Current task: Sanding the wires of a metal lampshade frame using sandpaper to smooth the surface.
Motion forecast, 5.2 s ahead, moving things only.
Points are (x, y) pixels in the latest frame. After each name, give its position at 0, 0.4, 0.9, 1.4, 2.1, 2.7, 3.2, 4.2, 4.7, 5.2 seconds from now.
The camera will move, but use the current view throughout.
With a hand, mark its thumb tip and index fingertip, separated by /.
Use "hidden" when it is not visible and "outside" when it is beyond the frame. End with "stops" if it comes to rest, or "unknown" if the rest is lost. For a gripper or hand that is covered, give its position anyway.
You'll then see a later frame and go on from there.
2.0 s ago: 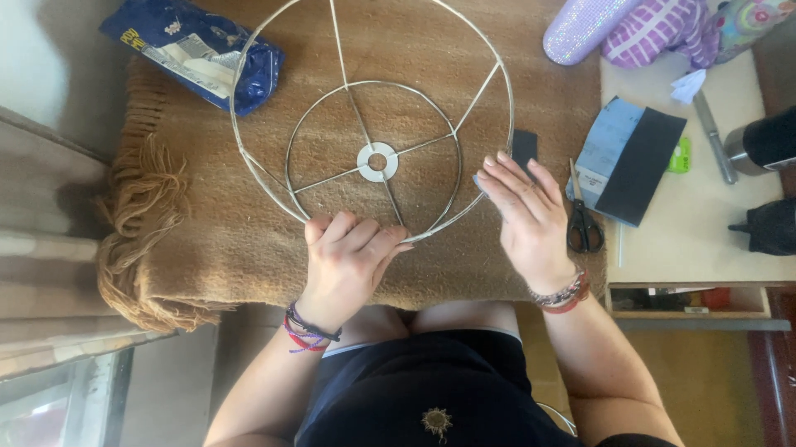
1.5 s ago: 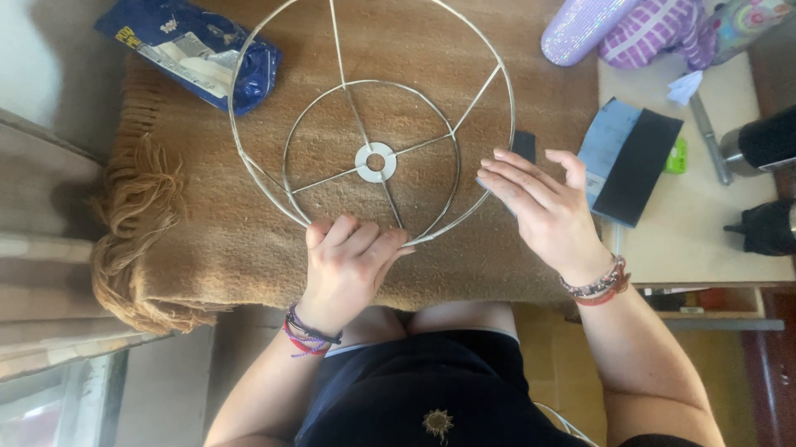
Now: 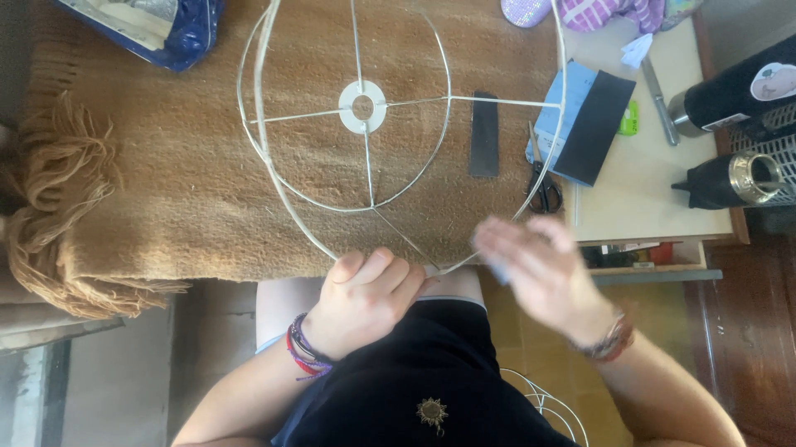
wire lampshade frame: (362, 107) (358, 109) (355, 106) (352, 101) (323, 114) (324, 116) (326, 114) (343, 121) (337, 113) (340, 114)
small folded blue-grey sandpaper piece: (498, 269) (494, 270) (488, 261) (500, 190) (389, 182) (371, 193) (394, 172) (365, 176) (351, 184) (364, 169)
left hand: (433, 279)/(412, 279) (422, 272)/(404, 271) (418, 262)/(401, 261) (412, 252)/(395, 251) (361, 204)/(351, 198) (352, 196)/(341, 207) (350, 183)/(344, 186) (316, 202)/(323, 197) (298, 206)/(303, 202) (299, 208)/(306, 201)
right hand: (507, 257)/(483, 248) (506, 258)/(481, 248) (499, 244)/(476, 238) (510, 206)/(483, 196) (418, 200)/(394, 184) (401, 200)/(375, 193) (425, 193)/(400, 171) (417, 195)/(381, 177) (402, 192)/(366, 176) (400, 183)/(368, 169)

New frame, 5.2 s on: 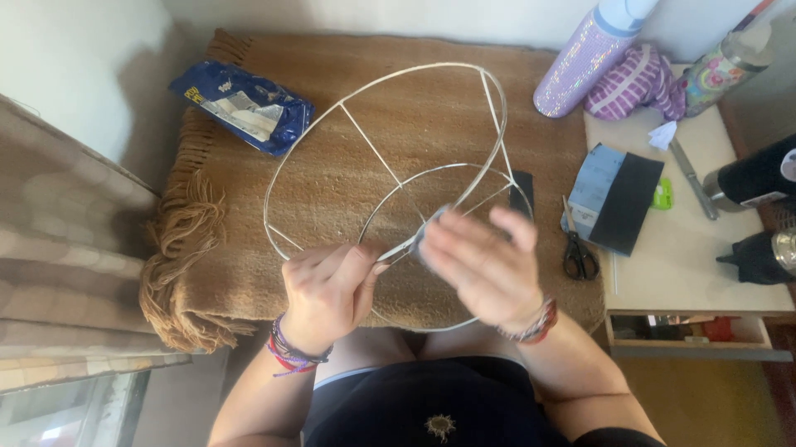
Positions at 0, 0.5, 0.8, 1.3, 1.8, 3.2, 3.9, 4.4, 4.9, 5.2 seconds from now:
wire lampshade frame: (410, 199) (412, 194) (416, 201) (417, 207) (420, 208) (443, 218) (447, 231) (440, 218) (405, 176) (407, 170)
small folded blue-grey sandpaper piece: (427, 238) (425, 241) (421, 251) (489, 187) (514, 172) (493, 249) (578, 214) (578, 198) (550, 144) (504, 164)
left hand: (377, 265)/(380, 260) (374, 271)/(375, 264) (391, 280)/(391, 268) (399, 284)/(399, 271) (410, 285)/(408, 274) (461, 283)/(450, 279) (488, 341)/(474, 322) (346, 193)/(322, 145) (363, 185)/(342, 151) (438, 257)/(405, 255)
right hand: (453, 250)/(429, 239) (470, 252)/(442, 240) (450, 261)/(430, 259) (493, 216)/(480, 202) (528, 211)/(501, 189) (527, 253)/(498, 242) (587, 213)/(578, 193) (582, 203)/(577, 178) (553, 142)/(544, 125) (527, 170)/(501, 159)

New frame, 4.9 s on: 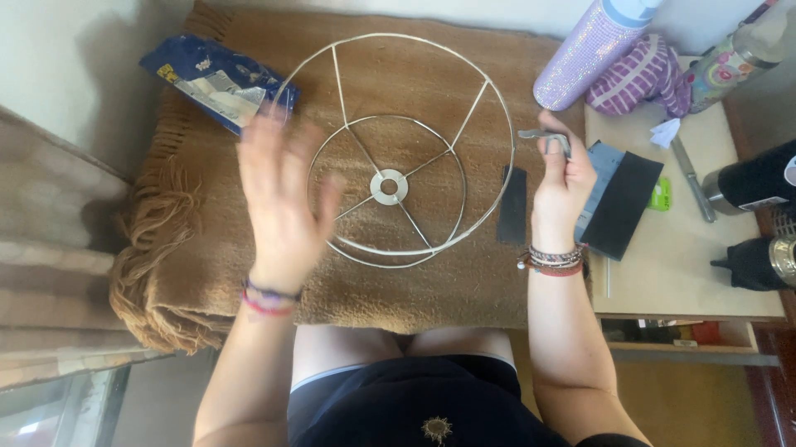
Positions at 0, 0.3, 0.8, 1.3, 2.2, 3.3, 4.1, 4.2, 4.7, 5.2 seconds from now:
small folded blue-grey sandpaper piece: (547, 139) (497, 159) (506, 149) (496, 140) (498, 136) (465, 290) (479, 291) (507, 278) (489, 226) (482, 218)
left hand: (341, 180)/(319, 142) (421, 260)/(386, 256) (420, 258)/(386, 258) (419, 259)/(385, 258) (420, 256)/(385, 257) (452, 292)/(456, 286) (470, 300)/(468, 305) (449, 298)/(448, 290) (410, 257)/(393, 249) (409, 254)/(396, 248)
right hand: (550, 138)/(542, 118) (521, 167)/(494, 155) (526, 154)/(503, 143) (518, 159)/(498, 140) (516, 150)/(497, 136) (468, 305)/(463, 268) (487, 291)/(483, 276) (508, 279)/(505, 263) (490, 242)/(486, 229) (480, 232)/(475, 228)

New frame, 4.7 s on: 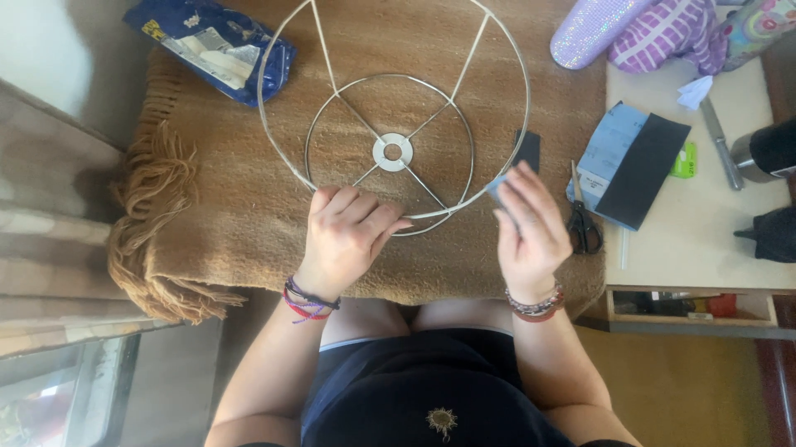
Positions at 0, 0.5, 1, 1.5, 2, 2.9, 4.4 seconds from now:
small folded blue-grey sandpaper piece: (498, 187) (490, 180) (497, 172) (493, 174) (491, 175) (446, 219) (476, 181)
right hand: (497, 205)/(494, 190) (487, 196)/(482, 190) (495, 184)/(486, 180) (492, 184)/(484, 183) (487, 185)/(479, 184) (461, 212)/(456, 213) (467, 200)/(461, 199)

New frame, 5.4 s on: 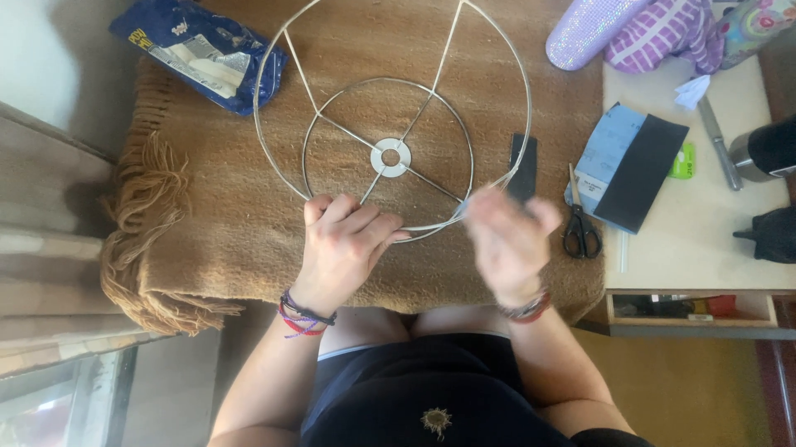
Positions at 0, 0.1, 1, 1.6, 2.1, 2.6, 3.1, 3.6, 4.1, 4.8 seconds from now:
small folded blue-grey sandpaper piece: (463, 210) (474, 200) (439, 225) (471, 196) (513, 184) (423, 234) (435, 231) (433, 233) (463, 223) (425, 235)
left hand: (408, 231)/(396, 225) (408, 232)/(395, 226) (408, 231)/(393, 225) (410, 230)/(399, 222) (403, 239)/(390, 199) (394, 232)/(381, 225) stops
right hand: (467, 221)/(459, 222) (479, 214)/(470, 206) (455, 230)/(445, 226) (472, 211)/(462, 211) (512, 201)/(507, 184) (442, 239)/(434, 231) (455, 234)/(448, 228) (458, 232)/(447, 228) (487, 219)/(474, 219) (440, 242)/(428, 236)

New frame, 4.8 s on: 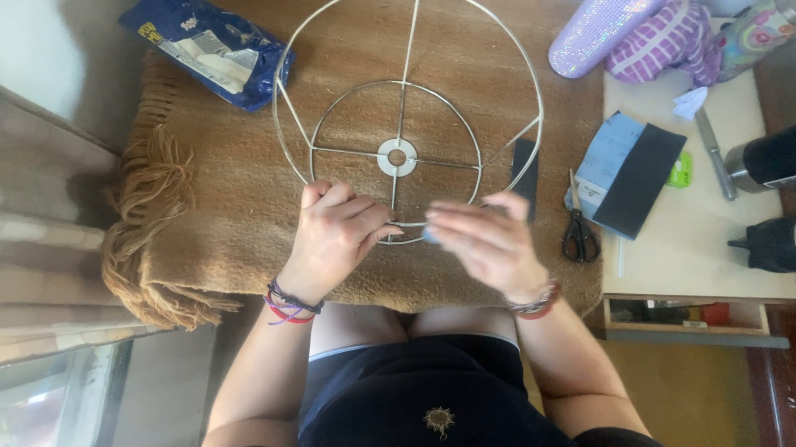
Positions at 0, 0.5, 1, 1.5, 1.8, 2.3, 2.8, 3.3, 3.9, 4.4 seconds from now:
small folded blue-grey sandpaper piece: (430, 233) (483, 216) (417, 232) (502, 194) (427, 229) (434, 226) (408, 220) (441, 219) (414, 222) (480, 218)
left hand: (401, 230)/(387, 221) (397, 230)/(384, 224) (398, 231)/(382, 227) (397, 229)/(390, 217) (397, 230)/(385, 219) (399, 226)/(385, 218) (367, 198)/(339, 199) (399, 184)/(379, 196) (392, 176)/(366, 202) (391, 173)/(362, 201)
right hand: (445, 241)/(433, 235) (483, 228)/(471, 220) (424, 245)/(412, 221) (498, 189)/(494, 189) (430, 223)/(432, 220) (438, 216)/(438, 212) (410, 213)/(409, 207) (434, 210)/(436, 210) (415, 201)/(418, 209) (468, 202)/(472, 209)

